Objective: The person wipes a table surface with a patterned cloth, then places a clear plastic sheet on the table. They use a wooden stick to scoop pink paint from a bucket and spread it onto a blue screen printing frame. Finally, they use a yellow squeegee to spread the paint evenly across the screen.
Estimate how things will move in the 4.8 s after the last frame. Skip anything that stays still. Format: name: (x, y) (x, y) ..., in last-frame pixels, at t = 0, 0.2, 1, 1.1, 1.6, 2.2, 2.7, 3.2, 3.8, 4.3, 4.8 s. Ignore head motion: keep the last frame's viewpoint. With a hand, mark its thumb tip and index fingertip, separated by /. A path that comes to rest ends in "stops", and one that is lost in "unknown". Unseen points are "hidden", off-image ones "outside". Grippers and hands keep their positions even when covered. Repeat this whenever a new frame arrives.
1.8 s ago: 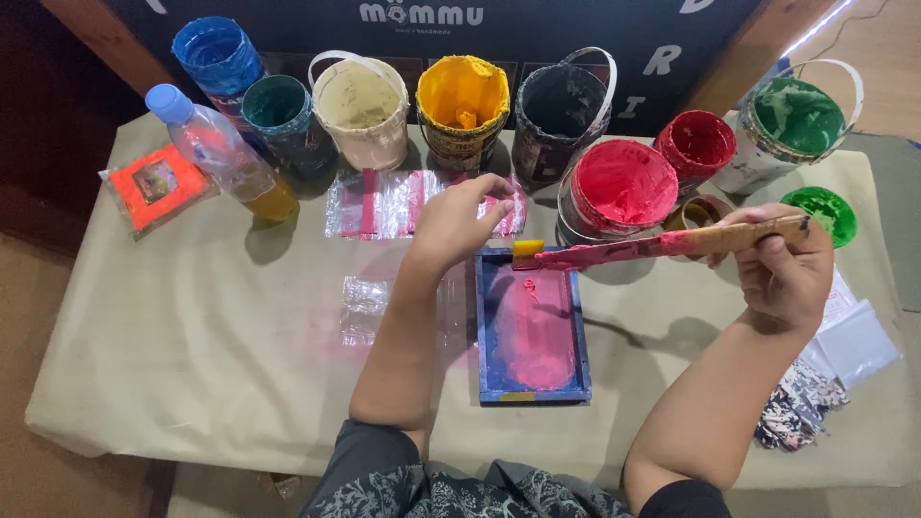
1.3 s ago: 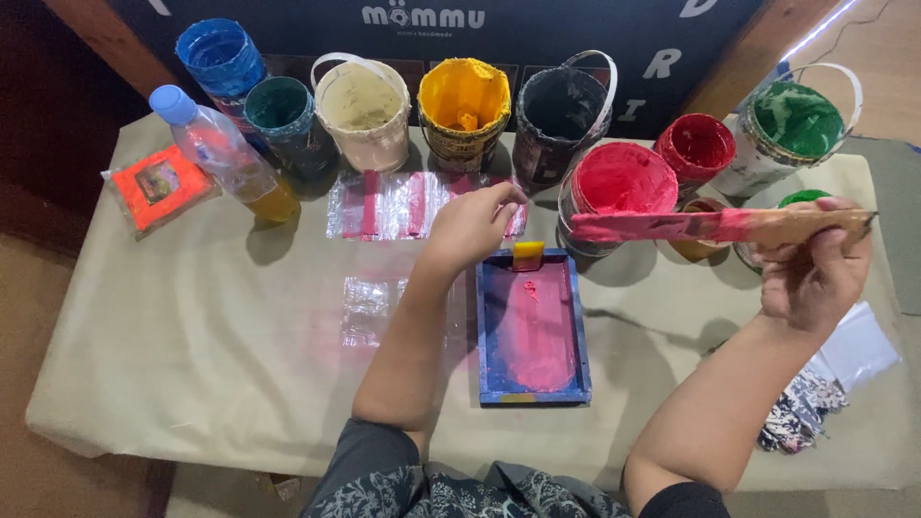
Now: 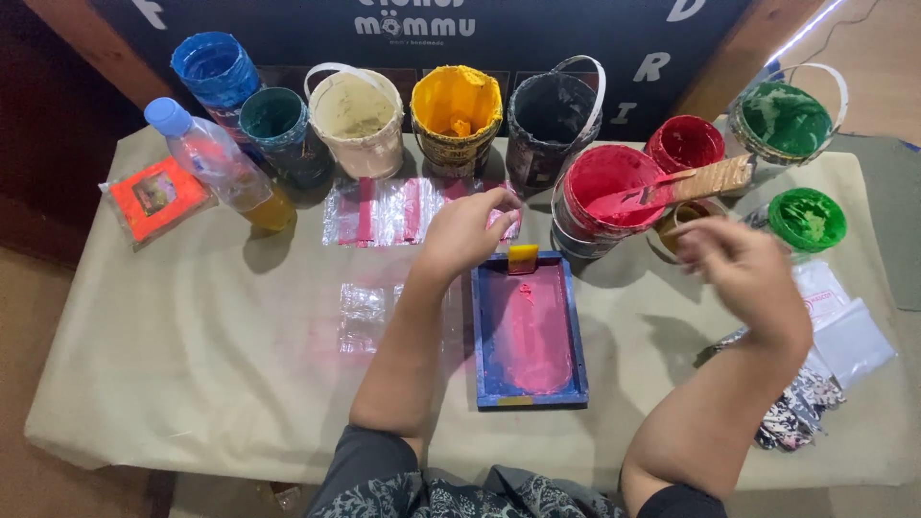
small yellow squeegee: (522, 259) (522, 259) hidden hidden hidden (517, 262) (522, 261) (553, 296) (622, 367) (708, 382) (698, 360)
black and white patterned cloth: (792, 397) (792, 397) (792, 397) (792, 397) (792, 397) (792, 397) (792, 397) (792, 397) (792, 397) (788, 380) (770, 374)
left hand: (516, 215)/(519, 212) (530, 238)/(539, 230) (541, 254)/(561, 231) (540, 253)/(561, 230) (530, 245)/(549, 228) (477, 353)/(481, 275) (473, 356)/(475, 288) (470, 324)/(477, 308) (611, 382)/(603, 376) (691, 393)/(683, 389) (689, 374)/(681, 371)
right hand: (695, 239)/(672, 234) (615, 274)/(596, 266) (605, 268)/(605, 249) (607, 268)/(607, 247) (599, 279)/(596, 262) (530, 249)/(514, 232) (535, 253)/(529, 245) (564, 310)/(568, 305) (624, 386)/(623, 375) (735, 412)/(739, 410) (729, 391)/(731, 389)

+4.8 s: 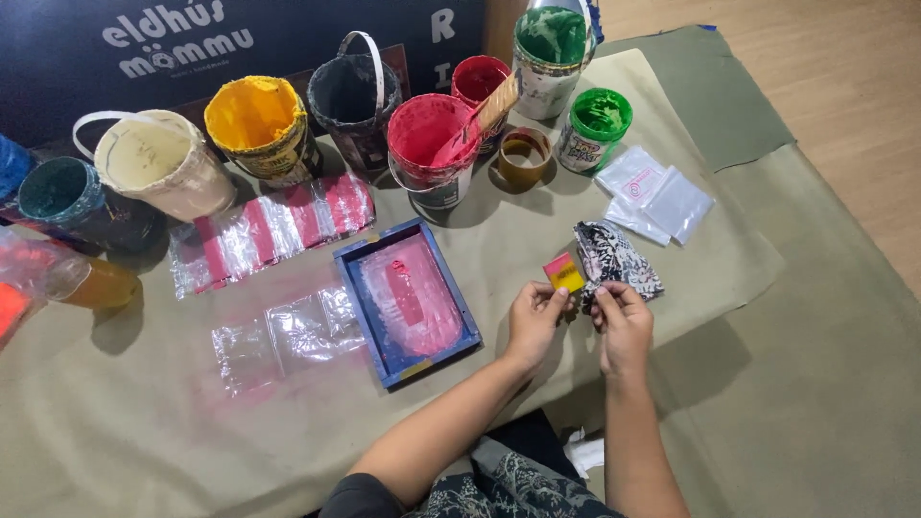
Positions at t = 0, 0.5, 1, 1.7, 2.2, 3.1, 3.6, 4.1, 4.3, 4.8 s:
small yellow squeegee: (564, 273) (570, 279) (570, 280) (571, 280) (570, 281) (482, 277) (402, 278) (396, 245) (387, 252) (381, 248)
left hand: (565, 289)/(561, 289) (575, 296)/(566, 294) (573, 298)/(564, 295) (575, 299)/(565, 298) (568, 298)/(561, 296) (465, 306)/(470, 294) (318, 322)/(352, 313) (299, 325)/(342, 303) (307, 325)/(347, 301) (323, 316)/(362, 291)
right hand: (600, 289)/(601, 287) (586, 287)/(592, 287) (595, 282)/(598, 283) (583, 285)/(587, 285) (595, 278)/(596, 278) (493, 285)/(490, 284) (417, 284)/(417, 285) (405, 235)/(401, 232) (396, 242)/(388, 241) (388, 242)/(373, 232)

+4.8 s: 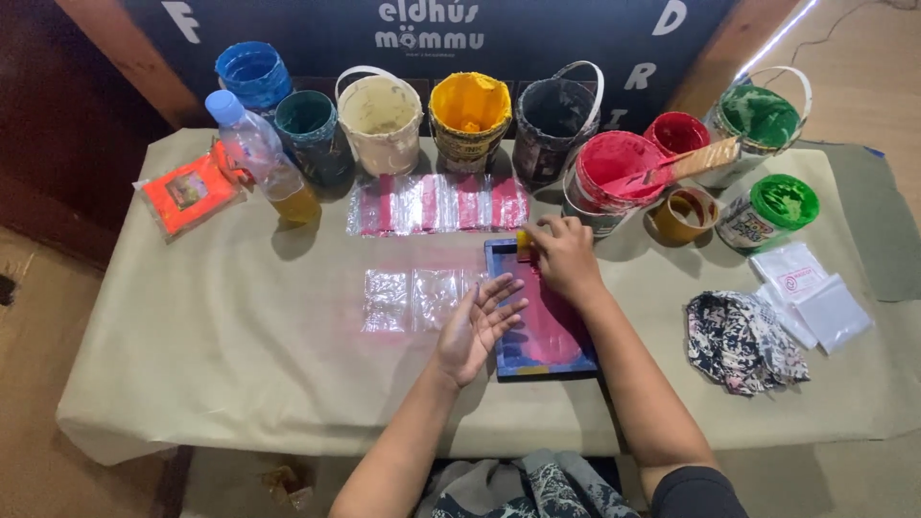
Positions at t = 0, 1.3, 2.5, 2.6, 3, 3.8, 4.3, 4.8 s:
black and white patterned cloth: (744, 341) (735, 332) stops
left hand: (474, 283)/(511, 276) (710, 356)/(735, 322) (705, 361)/(722, 331) (698, 364)/(725, 335) (706, 362)/(737, 324) (724, 342)/(730, 330) (715, 343)/(718, 335) (706, 333)/(711, 340)
right hand: (534, 243)/(524, 229) (761, 352)/(765, 349) (737, 333)/(745, 324) (738, 333)/(741, 328) (752, 338)/(755, 332) (737, 344)/(742, 343) (734, 343)/(737, 343) (721, 344)/(725, 346)

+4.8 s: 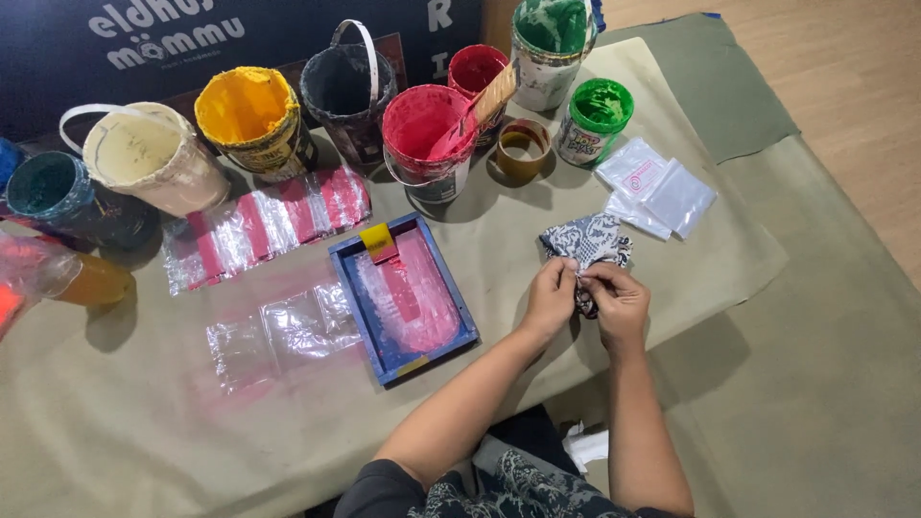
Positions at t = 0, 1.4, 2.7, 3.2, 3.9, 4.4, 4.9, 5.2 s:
small yellow squeegee: (380, 242) (380, 242) (380, 242) (380, 242) (385, 245) (389, 249) (399, 256) (404, 268)
black and white patterned cloth: (586, 253) (584, 256) (589, 259) (587, 270) (579, 276) stops
left hand: (571, 264)/(578, 268) (572, 263)/(578, 275) (570, 287)/(574, 266) (448, 331)/(451, 296) (354, 358)/(333, 282) (361, 357)/(338, 287) (366, 357)/(334, 281) (366, 359)/(326, 278)
right hand: (583, 272)/(586, 273) (589, 275)/(592, 269) (608, 298)/(603, 295) (547, 287)/(536, 278) (381, 242)/(371, 237) (396, 247)/(387, 245) (399, 257)/(388, 257) (409, 268)/(393, 266)

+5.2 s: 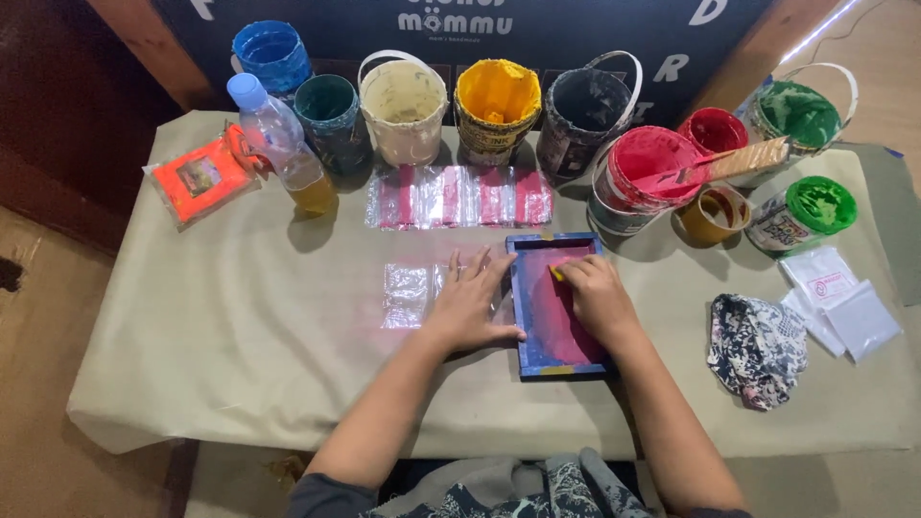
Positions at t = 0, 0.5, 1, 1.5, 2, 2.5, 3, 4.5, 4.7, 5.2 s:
small yellow squeegee: (558, 275) (559, 329) (581, 281) (570, 287) (576, 336) (556, 270) (567, 347) (588, 281) (577, 253) (583, 324)
left hand: (529, 341)/(516, 256) (527, 339)/(516, 261) (528, 338)/(517, 271) (528, 338)/(516, 269) (527, 337)/(516, 270) stops
right hand: (571, 277)/(557, 270) (575, 335)/(559, 323) (596, 287)/(581, 277) (586, 289)/(567, 280) (594, 339)/(576, 327) (565, 271)/(551, 265) (585, 352)/(566, 341) (601, 287)/(586, 281) (590, 253)/(578, 248) (601, 337)/(585, 319)

